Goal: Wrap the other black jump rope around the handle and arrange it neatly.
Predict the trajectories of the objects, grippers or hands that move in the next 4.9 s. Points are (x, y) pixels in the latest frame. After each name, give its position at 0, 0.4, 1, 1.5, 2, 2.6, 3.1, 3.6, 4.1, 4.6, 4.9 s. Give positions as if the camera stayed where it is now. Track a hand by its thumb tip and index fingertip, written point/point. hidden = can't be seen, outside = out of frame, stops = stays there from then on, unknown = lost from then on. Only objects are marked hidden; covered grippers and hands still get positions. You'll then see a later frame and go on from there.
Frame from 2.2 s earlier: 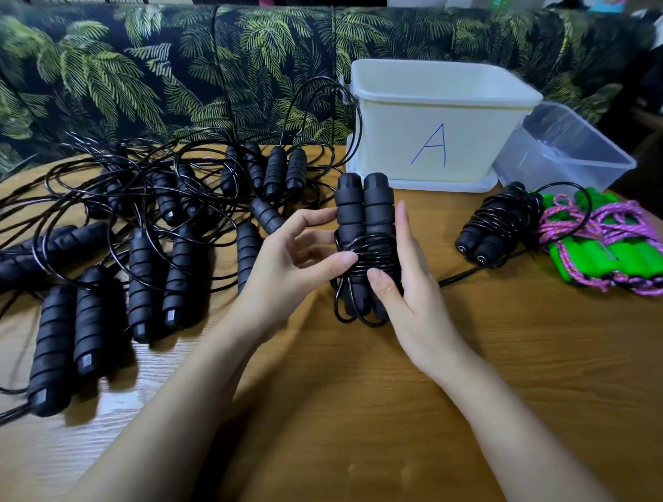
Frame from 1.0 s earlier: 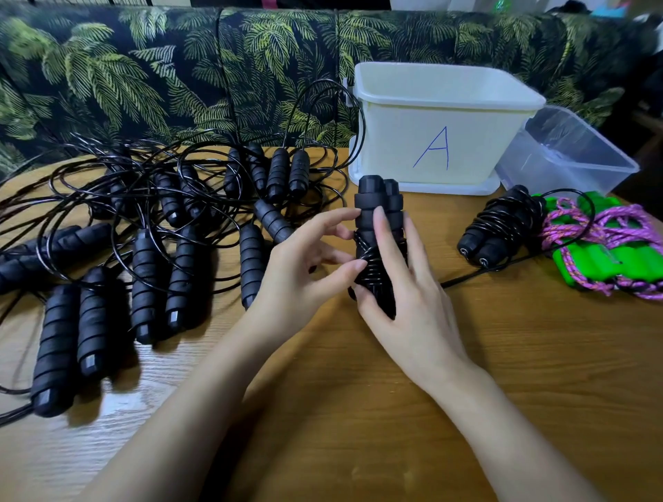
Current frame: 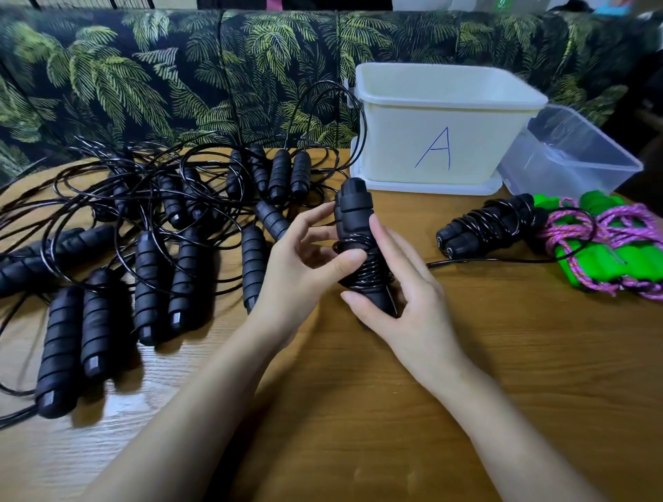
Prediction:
black jump rope with foam handles: (364, 252) (366, 251) (356, 250) (365, 256) (379, 254) (371, 259) (368, 256) (368, 256) (370, 259) (358, 259) (362, 262)
left hand: (365, 256)/(341, 205) (348, 247)/(331, 202) (346, 243)/(322, 201) (368, 255)/(342, 209) (360, 255)/(335, 203) (361, 252)/(344, 210) (341, 239)/(332, 204) (370, 260)/(345, 206) (351, 243)/(337, 206) (345, 246)/(346, 218) (351, 251)/(347, 228)
right hand: (344, 293)/(372, 217) (365, 280)/(381, 211) (382, 266)/(377, 215) (328, 306)/(388, 221) (356, 282)/(398, 211) (355, 279)/(385, 211) (378, 263)/(397, 206) (337, 298)/(385, 211) (353, 286)/(379, 212) (344, 289)/(371, 216) (344, 293)/(383, 210)

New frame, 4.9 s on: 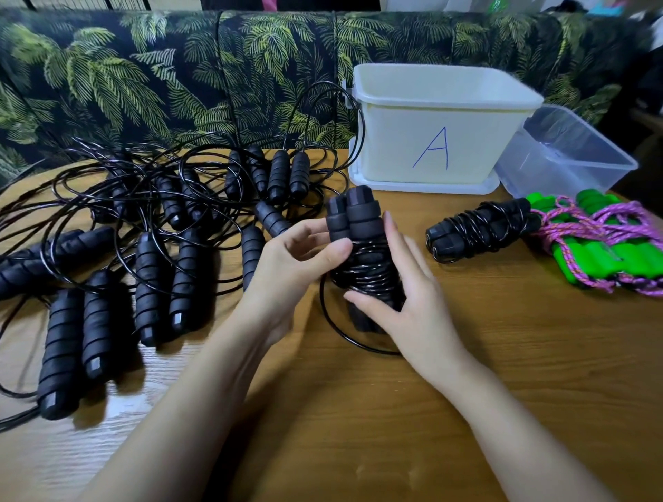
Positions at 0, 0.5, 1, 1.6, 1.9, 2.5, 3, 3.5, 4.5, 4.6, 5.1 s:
black jump rope with foam handles: (363, 261) (364, 255) (372, 257) (370, 260) (362, 260) (368, 259) (362, 255) (379, 250) (368, 253) (370, 255) (361, 258)
left hand: (352, 250)/(347, 227) (345, 249)/(339, 224) (372, 281)/(359, 215) (358, 248)/(336, 207) (357, 246)/(339, 205) (340, 232)/(331, 206) (347, 238)/(331, 205) (357, 244)/(345, 200) (341, 237)/(337, 210) (339, 235)/(336, 213) (334, 229)/(321, 220)
right hand: (345, 292)/(383, 209) (377, 265)/(382, 211) (342, 305)/(376, 220) (352, 302)/(375, 216) (351, 295)/(375, 215) (365, 277)/(386, 209) (342, 285)/(377, 206) (351, 285)/(380, 214) (349, 286)/(375, 211) (351, 288)/(378, 208) (361, 276)/(373, 210)

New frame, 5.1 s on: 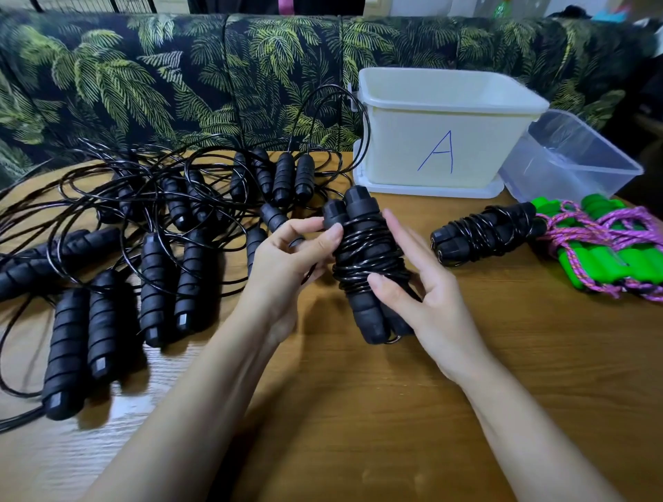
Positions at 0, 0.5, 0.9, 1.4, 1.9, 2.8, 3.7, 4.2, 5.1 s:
black jump rope with foam handles: (368, 261) (378, 258) (381, 271) (383, 268) (383, 257) (380, 256) (369, 266) (562, 251) (509, 225)
bundled black jump rope: (487, 233) (487, 233) (487, 233) (487, 233) (487, 233) (487, 233) (487, 233) (501, 233) (472, 222)
left hand: (341, 231)/(328, 222) (367, 252)/(353, 228) (356, 248)/(352, 220) (354, 239)/(346, 208) (333, 223)/(331, 247) (341, 233)/(346, 270) (333, 222)/(348, 217) (463, 279)/(484, 216) (479, 262)/(462, 209)
right hand: (368, 279)/(381, 213) (339, 305)/(385, 216) (350, 295)/(378, 222) (359, 289)/(380, 225) (367, 296)/(370, 238) (367, 288)/(381, 218) (347, 316)/(360, 234) (526, 263)/(576, 211) (505, 253)/(522, 226)

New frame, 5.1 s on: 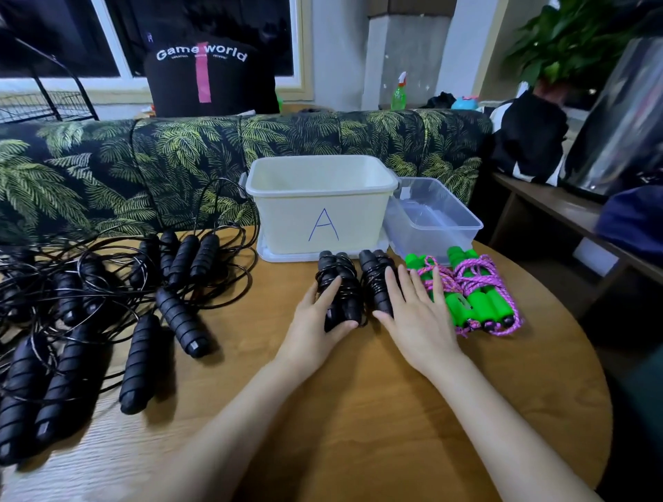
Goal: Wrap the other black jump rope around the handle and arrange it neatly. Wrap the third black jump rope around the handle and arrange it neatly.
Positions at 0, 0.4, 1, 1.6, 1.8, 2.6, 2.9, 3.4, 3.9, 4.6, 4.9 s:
black jump rope with foam handles: (379, 284) (392, 278) (392, 287) stops
bundled black jump rope: (339, 288) (356, 276) (338, 286) stops
black jump rope with foam handles: (162, 343) (162, 343) (163, 336) (210, 367) (218, 391) (211, 417) (199, 422) (214, 394) (221, 375) stops
left hand: (355, 321)/(337, 275) (358, 301)/(347, 262) (178, 354)/(153, 308) (164, 398)/(159, 361) (174, 436)/(183, 379) (167, 476)/(181, 400) (154, 480)/(179, 403) (182, 438)/(203, 393) (198, 405)/(211, 369) (204, 398)/(207, 380) (224, 430)/(211, 375)
right hand: (375, 310)/(393, 282) (388, 290)/(399, 256) (218, 324)/(233, 284) (236, 414)/(242, 374) (217, 477)/(232, 422) (272, 416)/(270, 410) (253, 418)/(253, 408) (304, 396)/(314, 380) (330, 364)/(366, 367) (201, 492)/(226, 489) (187, 486)/(207, 486)

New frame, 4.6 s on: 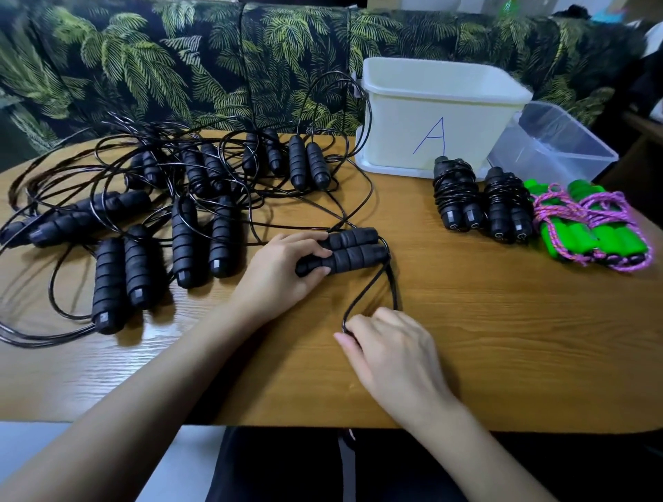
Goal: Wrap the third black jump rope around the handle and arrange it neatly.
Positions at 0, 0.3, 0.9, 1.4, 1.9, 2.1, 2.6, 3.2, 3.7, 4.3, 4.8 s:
black jump rope with foam handles: (340, 253) (341, 256) (342, 258) (342, 261) (337, 275) (335, 277) (303, 218) (350, 287) (305, 213) (334, 220) (315, 214)
left hand: (326, 270)/(328, 256) (361, 290)/(331, 253) (334, 281)/(326, 257) (336, 282)/(328, 257) (332, 295)/(326, 261) (332, 298)/(332, 250) (294, 239)/(295, 190) (334, 284)/(331, 239) (298, 244)/(264, 177) (329, 250)/(331, 192) (332, 246)/(309, 183)
right hand: (342, 331)/(353, 337) (327, 325)/(336, 333) (386, 317)/(402, 321) (404, 314)/(432, 323) (409, 326)/(436, 327) (410, 327)/(436, 327) (420, 301)/(434, 304) (377, 173)/(392, 202) (353, 254)/(345, 268) (346, 256)/(337, 264) (375, 286)/(386, 289)

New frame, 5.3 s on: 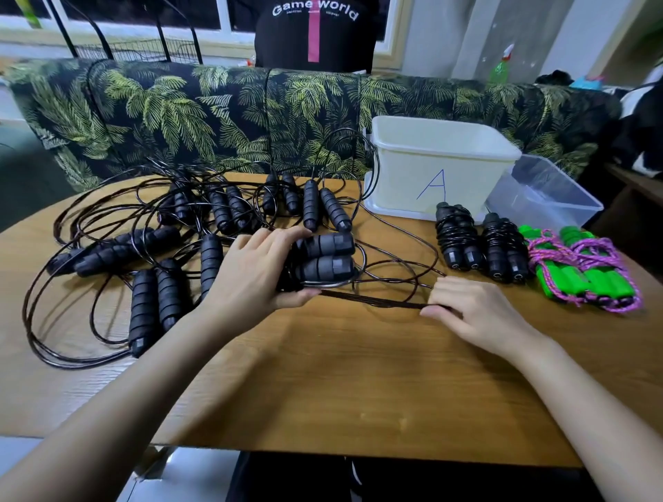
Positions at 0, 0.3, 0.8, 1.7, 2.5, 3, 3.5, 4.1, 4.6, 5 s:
black jump rope with foam handles: (309, 261) (349, 316) (340, 277) (349, 265) (304, 244) (344, 308) (339, 281) (345, 271) (343, 302) (388, 231)
left hand: (325, 285)/(305, 232) (356, 344)/(336, 271) (353, 316)/(313, 257) (378, 296)/(338, 229) (315, 267)/(302, 222) (353, 333)/(346, 264) (348, 319)/(320, 266) (371, 312)/(322, 255) (375, 271)/(352, 278) (401, 293)/(369, 235)
right hand: (421, 300)/(433, 310) (399, 248)/(399, 256) (372, 279)/(377, 288) (352, 322)/(355, 308) (410, 306)/(429, 317) (392, 251)/(402, 266) (376, 270)/(386, 291) (350, 308)/(346, 315) (364, 309)/(349, 255) (391, 242)/(410, 229)

